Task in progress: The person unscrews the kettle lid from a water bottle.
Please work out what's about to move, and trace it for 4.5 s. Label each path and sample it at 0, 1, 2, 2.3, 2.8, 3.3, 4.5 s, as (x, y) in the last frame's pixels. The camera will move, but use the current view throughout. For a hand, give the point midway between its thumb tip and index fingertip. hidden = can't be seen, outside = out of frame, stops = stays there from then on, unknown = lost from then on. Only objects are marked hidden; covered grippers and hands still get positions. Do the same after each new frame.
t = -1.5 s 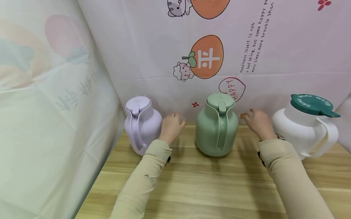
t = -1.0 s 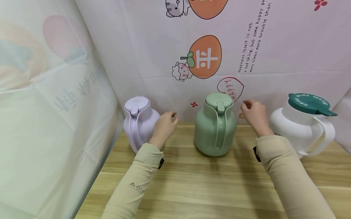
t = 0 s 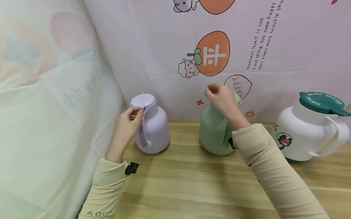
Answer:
lavender thermos kettle: (152, 128) (150, 127) (151, 128) (152, 129) (155, 131) (161, 132) (162, 132)
lavender kettle lid: (143, 101) (142, 101) (145, 102) (146, 103) (150, 103) (156, 104) (156, 104)
left hand: (146, 110) (141, 116) (147, 119) (150, 119) (154, 120) (162, 121) (161, 125)
right hand: (210, 89) (175, 103) (162, 104) (159, 105) (157, 105) (162, 105) (164, 107)

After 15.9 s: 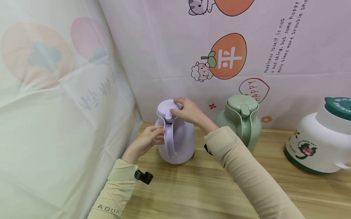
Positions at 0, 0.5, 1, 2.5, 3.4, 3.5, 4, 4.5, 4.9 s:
lavender kettle lid: (169, 108) (168, 108) (168, 108) (172, 100) (198, 108) (199, 111) (199, 118) (202, 121) (204, 125)
right hand: (176, 105) (169, 109) (170, 109) (178, 94) (208, 103) (210, 106) (208, 114) (208, 118) (209, 123)

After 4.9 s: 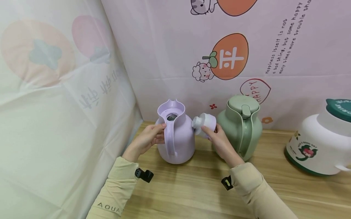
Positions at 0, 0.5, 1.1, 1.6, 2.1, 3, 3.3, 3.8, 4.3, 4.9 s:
lavender thermos kettle: (175, 136) (176, 136) (174, 136) (167, 136) (158, 133) stops
lavender kettle lid: (205, 125) (206, 134) (204, 140) (197, 141) (187, 139) (184, 139) (184, 143) (184, 147) stops
left hand: (171, 128) (171, 128) (167, 126) (159, 128) (149, 125) (145, 124) (145, 124) (145, 124) (139, 120) (136, 112)
right hand: (210, 124) (209, 132) (211, 139) (204, 140) (194, 138) (191, 138) (191, 141) (193, 145) (192, 149) (195, 148)

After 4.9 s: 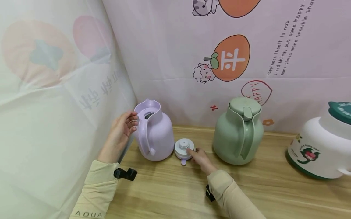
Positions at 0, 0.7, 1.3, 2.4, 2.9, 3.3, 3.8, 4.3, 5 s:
green kettle lid: (245, 107) (245, 107) (245, 107) (243, 106) (241, 105) (237, 105) (233, 104) stops
left hand: (137, 113) (160, 114) (203, 132) (247, 127) (249, 126) (242, 124) (237, 126) (239, 128) (240, 130)
right hand: (195, 149) (198, 134) (240, 97) (245, 103) (244, 102) (242, 102) (238, 103) (241, 105) (239, 106)

